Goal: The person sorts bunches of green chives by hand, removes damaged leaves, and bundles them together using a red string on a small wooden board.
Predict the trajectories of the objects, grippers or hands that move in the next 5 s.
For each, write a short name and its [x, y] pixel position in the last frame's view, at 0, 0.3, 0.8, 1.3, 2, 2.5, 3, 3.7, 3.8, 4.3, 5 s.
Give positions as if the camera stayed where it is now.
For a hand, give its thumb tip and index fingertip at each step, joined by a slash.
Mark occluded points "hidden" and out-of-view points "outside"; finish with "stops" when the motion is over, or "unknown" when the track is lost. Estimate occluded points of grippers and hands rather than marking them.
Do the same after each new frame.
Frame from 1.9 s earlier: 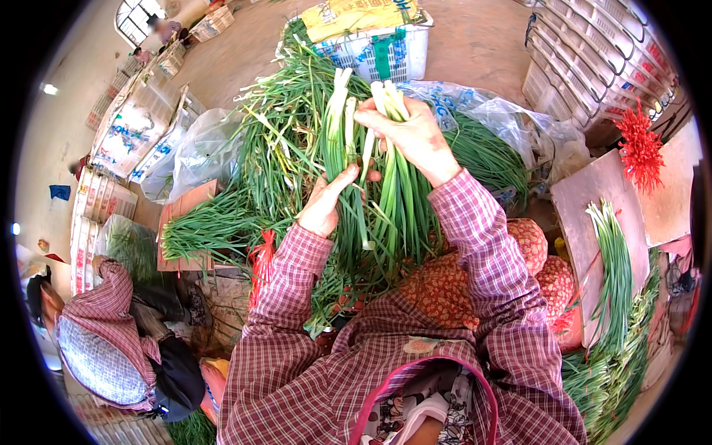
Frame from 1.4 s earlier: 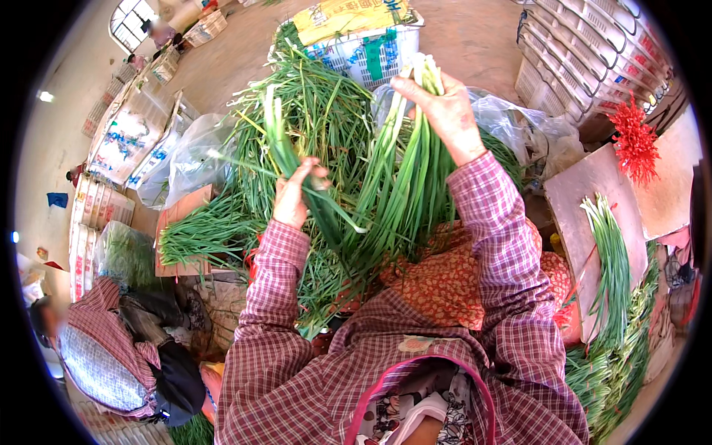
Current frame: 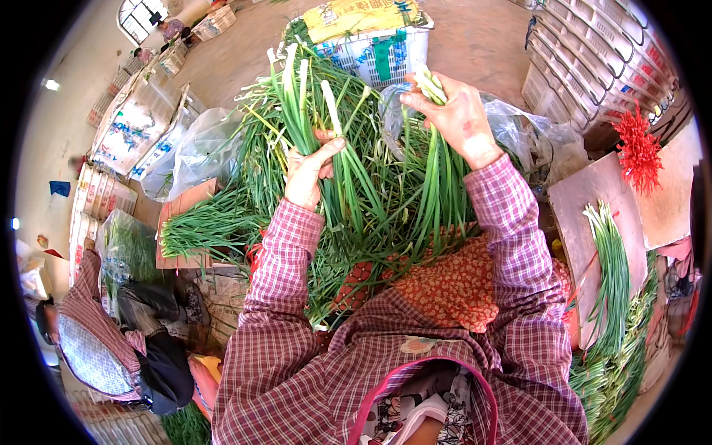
bunch of trimmed green chives: [442, 167] [400, 183] [417, 159] [425, 154] [398, 172] [441, 171] [412, 178] [401, 189] [409, 195] [410, 185] [413, 187]
handful of untrimmed green chives: [304, 133] [330, 130] [336, 132] [333, 139] [351, 161] [324, 168] [356, 158] [342, 160] [324, 160] hidden hidden
left hand: [341, 141]/[330, 136] [367, 149]/[355, 141] [370, 150]/[365, 146] [339, 134]/[350, 140] [354, 126]/[356, 124] [324, 137]/[324, 138] [364, 140]/[358, 136] [342, 114]/[348, 116] [319, 97]/[327, 99] [382, 143]/[379, 132] [323, 100]/[317, 103]
right hand: [406, 93]/[416, 86] [360, 114]/[363, 101] [375, 88]/[386, 81] [419, 80]/[416, 78] [369, 115]/[370, 110] [418, 101]/[426, 91] [375, 109]/[375, 108] [369, 138]/[375, 127] [375, 143]/[381, 135] [384, 121]/[392, 116] [387, 127]/[395, 124]

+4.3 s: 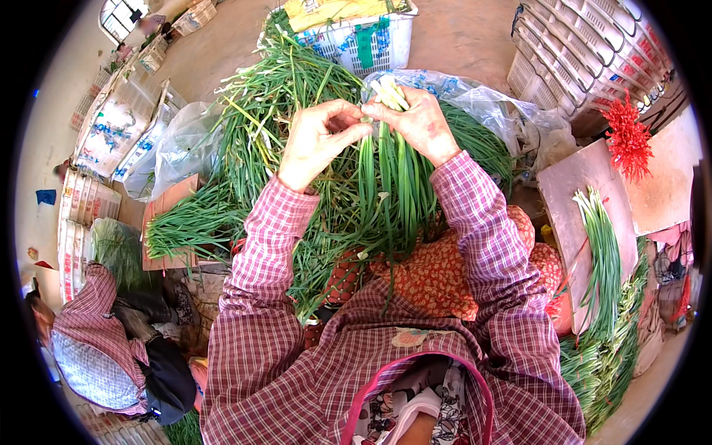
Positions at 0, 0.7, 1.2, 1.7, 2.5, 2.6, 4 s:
bunch of trimmed green chives: [396, 172] [399, 175] [401, 165] [400, 155] [391, 158] [390, 158] [400, 136]
left hand: [366, 130]/[362, 119] [304, 88]/[297, 92] [376, 129]/[368, 123] [370, 119]/[359, 110] [367, 119]/[364, 115] [368, 118]/[365, 115] [363, 115]/[343, 42]
right hand: [368, 108]/[376, 103] [371, 114]/[379, 110] [368, 89]/[378, 85] [375, 76]/[385, 73] [373, 76]/[380, 74] [373, 77]/[380, 75] [397, 48]/[399, 46]

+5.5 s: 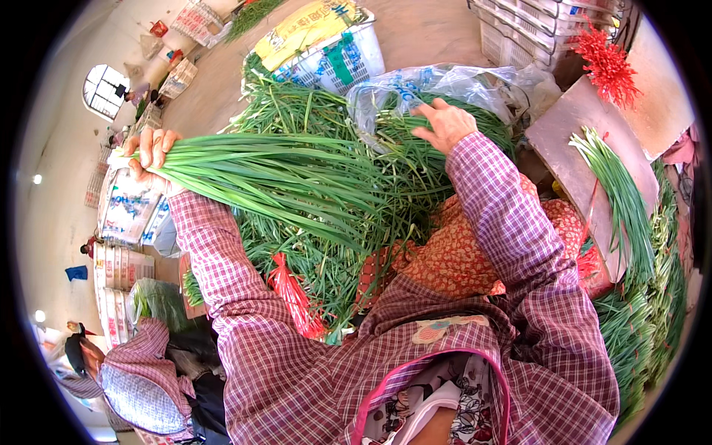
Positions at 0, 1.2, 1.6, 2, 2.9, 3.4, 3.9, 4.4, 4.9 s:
bunch of trimmed green chives: [256, 172] [656, 128] [630, 170] [618, 169] [618, 171] [613, 172] [607, 176] [604, 175] [611, 167]
left hand: [128, 166]/[125, 158] [553, 58]/[553, 50] [598, 144]/[596, 143] [592, 151]/[594, 149] [594, 149]/[591, 148] [591, 136]/[590, 135] [561, 92]/[564, 96] [316, 127]/[313, 127] [332, 261]/[328, 248]
right hand: [415, 135]/[416, 116] [660, 154]/[673, 130] [629, 190]/[641, 170] [620, 189]/[630, 170] [620, 190]/[631, 171] [615, 188]/[626, 171] [608, 192]/[622, 171] [600, 191]/[618, 162] [601, 170]/[618, 139]

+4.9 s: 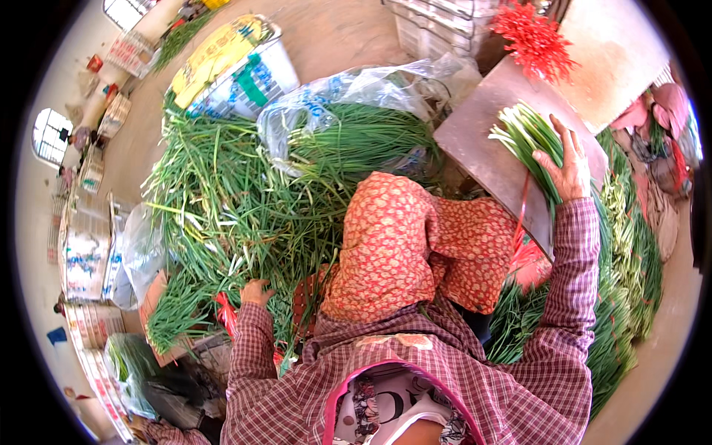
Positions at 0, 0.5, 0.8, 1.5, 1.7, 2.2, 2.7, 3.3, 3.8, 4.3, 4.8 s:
bunch of trimmed green chives: [545, 147] [558, 172] stops
bunch of untrimmed green chives: hidden hidden [353, 144] [346, 143] [349, 128] [341, 148] [323, 180] [226, 217] [200, 228] [193, 212] [202, 257]
left hand: [272, 293]/[265, 280] [307, 215]/[302, 198] [334, 188]/[331, 163] [316, 191]/[308, 180] [311, 166]/[305, 161] [319, 136]/[323, 139] [301, 161]/[303, 154] [163, 206]/[162, 184] [151, 210]/[159, 191] [210, 247]/[208, 212] [219, 269]/[212, 248]
right hand: [532, 155]/[550, 117] [360, 158]/[358, 152] [358, 156]/[358, 127] [357, 155]/[361, 136] [360, 144]/[368, 124] [361, 168]/[365, 148] [348, 209]/[345, 180] [281, 138]/[289, 134] [228, 246]/[227, 183] [235, 262]/[233, 225] [215, 222]/[208, 169]

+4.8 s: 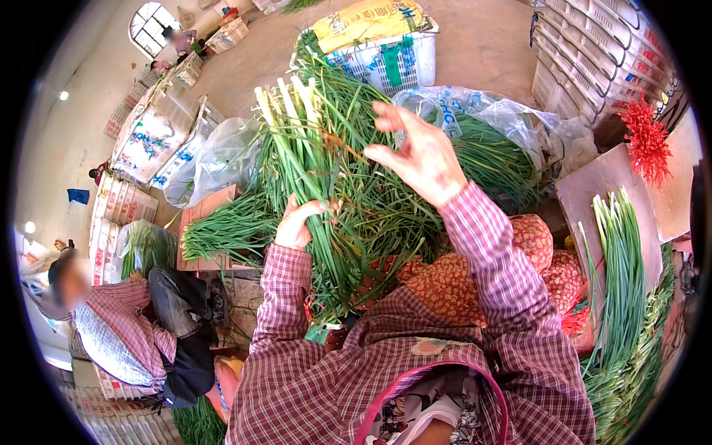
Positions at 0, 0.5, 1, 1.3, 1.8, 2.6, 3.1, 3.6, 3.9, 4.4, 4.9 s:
bunch of untrimmed green chives: [308, 184] [318, 192] [317, 205] [324, 205] [322, 206] [325, 210] [301, 214] [326, 208] [328, 208] [320, 219] [327, 217]
small bunch of trimmed chives: hidden hidden hidden hidden hidden [353, 170] [456, 77] [384, 176] [420, 161] [446, 145] [432, 153]
left hand: [323, 202]/[323, 181] [321, 218]/[322, 194] [323, 228]/[325, 211] [322, 228]/[329, 208] [324, 235]/[328, 216] [336, 236]/[335, 213] [319, 228]/[308, 212] [344, 226]/[331, 207] [340, 228]/[333, 213] [334, 239]/[324, 222] [342, 238]/[331, 218]
right hand: [370, 154]/[384, 107] [372, 127]/[372, 130] [354, 155]/[358, 140] [348, 157]/[357, 159] [376, 132]/[379, 130] [355, 141]/[354, 134] [512, 4]/outside [317, 171]/[323, 154] [339, 166]/[343, 152] [361, 153]/[357, 143] [344, 175]/[349, 161]

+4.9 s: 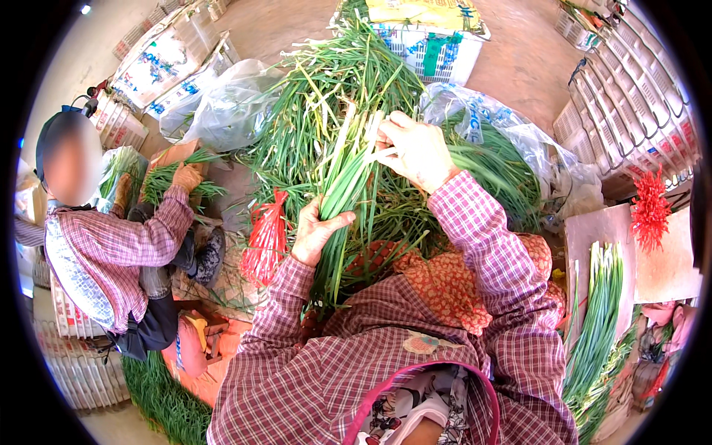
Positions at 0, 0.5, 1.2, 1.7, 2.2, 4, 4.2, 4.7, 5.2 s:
bunch of untrimmed green chives: [340, 189] [332, 196] [351, 191] [323, 187] [344, 183] [342, 161] [322, 168] [343, 169] [341, 164]
small bunch of trimmed chives: [473, 158] [503, 148] [472, 158] [517, 162] [457, 146] [485, 142] [508, 137] [474, 152] [459, 204]
left hand: [352, 215]/[344, 192] [341, 220]/[333, 199] [358, 215]/[341, 201] [336, 209]/[324, 192] [358, 209]/[349, 189] [350, 183]/[351, 175] [332, 189]/[333, 184] [357, 194]/[353, 180] [352, 188]/[351, 176]
right hand: [377, 152]/[387, 139] [431, 117]/[430, 112] [389, 160]/[389, 150] [450, 120]/[455, 108] [369, 108]/[375, 106] [428, 101]/[429, 94] [468, 98]/[473, 89] [396, 107]/[403, 115] [378, 189]/[388, 186]

